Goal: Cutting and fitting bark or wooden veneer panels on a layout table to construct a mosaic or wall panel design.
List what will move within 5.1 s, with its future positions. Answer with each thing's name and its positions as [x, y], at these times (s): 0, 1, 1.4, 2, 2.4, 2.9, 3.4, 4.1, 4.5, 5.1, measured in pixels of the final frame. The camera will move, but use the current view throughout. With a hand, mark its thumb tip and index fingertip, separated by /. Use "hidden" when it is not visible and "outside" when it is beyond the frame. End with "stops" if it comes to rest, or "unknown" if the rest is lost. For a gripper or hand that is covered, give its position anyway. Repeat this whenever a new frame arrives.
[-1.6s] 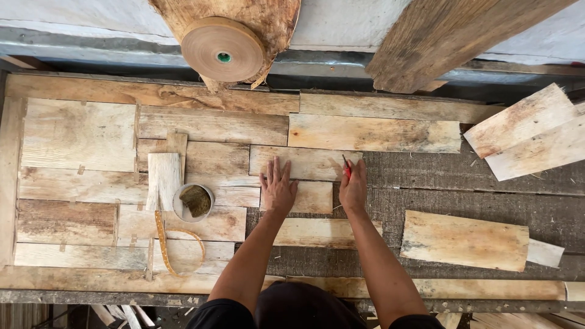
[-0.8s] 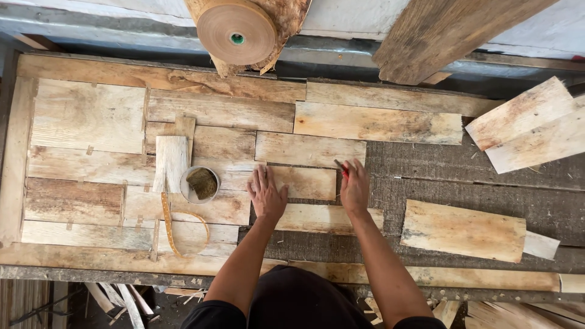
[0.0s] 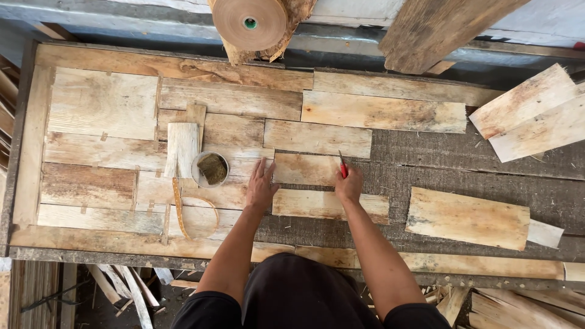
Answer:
red utility knife: [344, 168] [346, 167] [345, 167] [348, 166] [364, 163] [365, 161] [367, 161] [381, 165] [385, 153] [396, 148]
left hand: [279, 186]/[273, 162] [278, 181]/[273, 164] [277, 181]/[273, 164] [280, 178]/[273, 164] [278, 161]/[268, 142] [280, 164]/[269, 142] [282, 166]/[269, 142] [292, 160]/[283, 140] [350, 135]/[346, 116] [360, 130]/[359, 111]
right hand: [337, 171]/[343, 166] [340, 172]/[344, 164] [340, 172]/[344, 163] [341, 170]/[346, 165] [357, 164]/[367, 156] [359, 161]/[370, 152] [360, 161]/[372, 152] [372, 163]/[382, 158] [386, 154]/[383, 156] [389, 150]/[391, 146]

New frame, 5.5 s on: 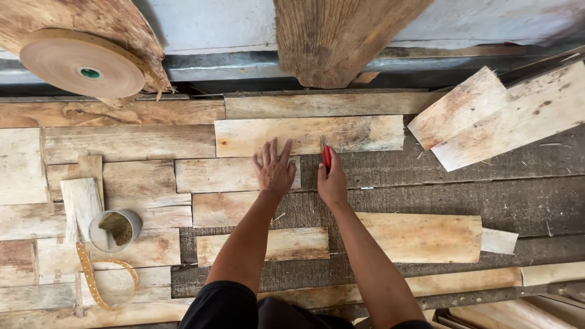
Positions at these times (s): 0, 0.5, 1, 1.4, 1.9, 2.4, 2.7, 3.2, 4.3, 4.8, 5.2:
red utility knife: [326, 158] [316, 147] [315, 140] [312, 140] [312, 140] [312, 141] [312, 143] [312, 151] [317, 177] [323, 145] [318, 140]
left hand: [292, 160]/[289, 139] [295, 148]/[288, 142] [295, 149]/[294, 128] [303, 150]/[295, 129] stops
right hand: [322, 164]/[333, 149] [312, 155]/[321, 136] [309, 148]/[323, 128] [307, 147]/[320, 127] [308, 148]/[321, 128] [310, 152]/[321, 130] [310, 158]/[320, 133] [310, 167]/[320, 140] [315, 188]/[324, 166] [321, 156]/[331, 133] [316, 150]/[326, 127]

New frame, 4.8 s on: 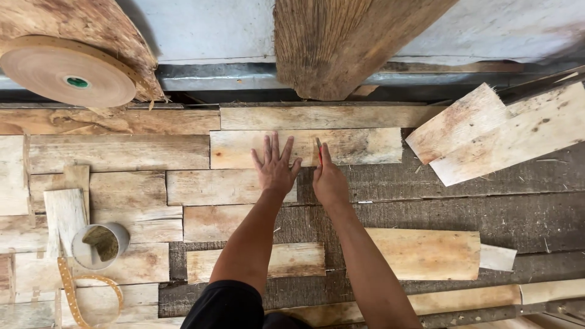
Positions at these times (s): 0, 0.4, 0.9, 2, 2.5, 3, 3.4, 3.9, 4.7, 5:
red utility knife: [320, 155] [315, 149] [312, 146] [311, 147] [309, 146] [310, 156] [311, 164] [312, 176] [319, 178] [315, 148]
right hand: [318, 167]/[328, 143] [313, 160]/[323, 136] [309, 157]/[320, 135] [307, 156]/[318, 135] [306, 155]/[319, 134] [308, 171]/[319, 146] [310, 181]/[319, 155] [310, 192]/[319, 166] [315, 192]/[325, 168] [314, 158]/[324, 135]

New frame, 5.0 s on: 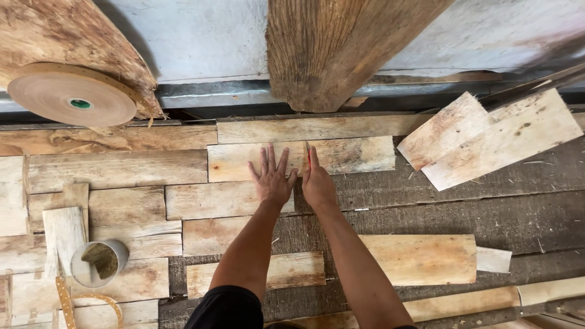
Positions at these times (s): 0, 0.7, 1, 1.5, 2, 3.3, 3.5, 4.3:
red utility knife: [308, 159] [304, 157] [305, 164] [304, 176] [315, 201] [306, 167] [307, 172] [307, 199]
right hand: [307, 169]/[316, 146] [300, 165]/[312, 145] [300, 175]/[312, 154] [304, 194]/[312, 168] [311, 213]/[319, 189] [304, 181]/[315, 156] [304, 184]/[315, 160] [304, 211]/[314, 192]

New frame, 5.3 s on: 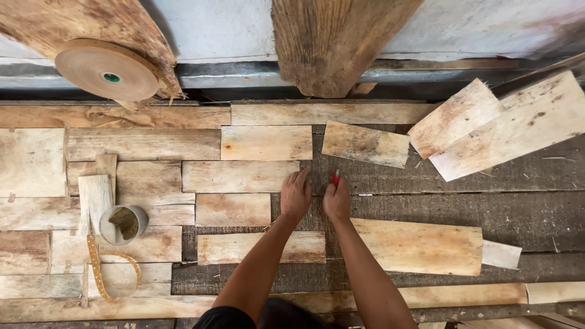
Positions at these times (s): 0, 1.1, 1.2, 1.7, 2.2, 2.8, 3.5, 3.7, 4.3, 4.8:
red utility knife: [335, 181] [359, 216] [362, 221] [347, 228] [293, 241] [251, 258] [250, 252] [257, 252] [269, 246] [245, 269]
dark-stained veneer piece: [366, 144] [360, 188] [354, 195] [323, 225] [252, 254] [212, 267] [204, 281] [208, 279] [226, 266] [206, 277]
long narrow pale veneer strip: [256, 248] [256, 248] [256, 248] [256, 248] [256, 248] [256, 248] [257, 265] [266, 263] [321, 203] [321, 203]
left hand: [309, 181]/[307, 167] [309, 189]/[314, 189] [305, 194]/[311, 195] [315, 228]/[316, 227] [254, 254]/[257, 250] [223, 268]/[227, 268] [200, 281]/[203, 289] [203, 279]/[208, 285] [235, 266]/[238, 276] [218, 285]/[220, 286]
right hand: [330, 183]/[332, 182] [375, 200]/[370, 201] [384, 207]/[369, 210] [336, 220]/[337, 222] [282, 242]/[287, 233] [234, 288]/[251, 241] [254, 274]/[250, 236] [251, 260]/[258, 247] [253, 259]/[267, 234] [242, 296]/[243, 252]

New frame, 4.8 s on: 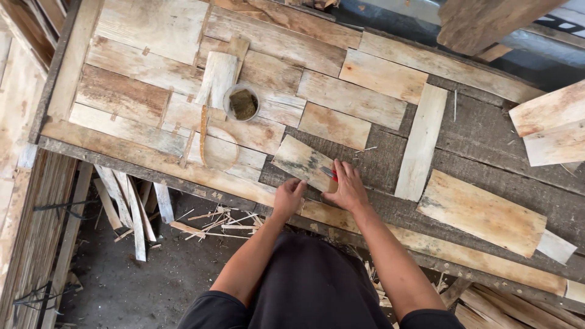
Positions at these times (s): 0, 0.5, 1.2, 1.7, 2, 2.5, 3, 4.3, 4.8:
red utility knife: [335, 174] [322, 177] [322, 177] [324, 175] [324, 175] [326, 178] [321, 178] [321, 178] [356, 182]
dark-stained veneer piece: [307, 164] [299, 170] [298, 171] [300, 170] [300, 170] [303, 173] [300, 175] [299, 173] [305, 175]
left hand: [304, 182]/[302, 185] [273, 188]/[257, 169] [267, 193]/[253, 174] [270, 192]/[255, 173] [271, 193]/[251, 175] [274, 193]/[257, 173] [272, 196]/[264, 172] [276, 193]/[292, 177] [282, 195]/[293, 177]
right hand: [324, 197]/[338, 159] [315, 201]/[326, 164] [313, 202]/[324, 164] [315, 203]/[327, 165] [316, 203]/[328, 165] [319, 203]/[325, 167] [317, 203]/[321, 167] [319, 193]/[321, 166] [352, 182]/[360, 177]

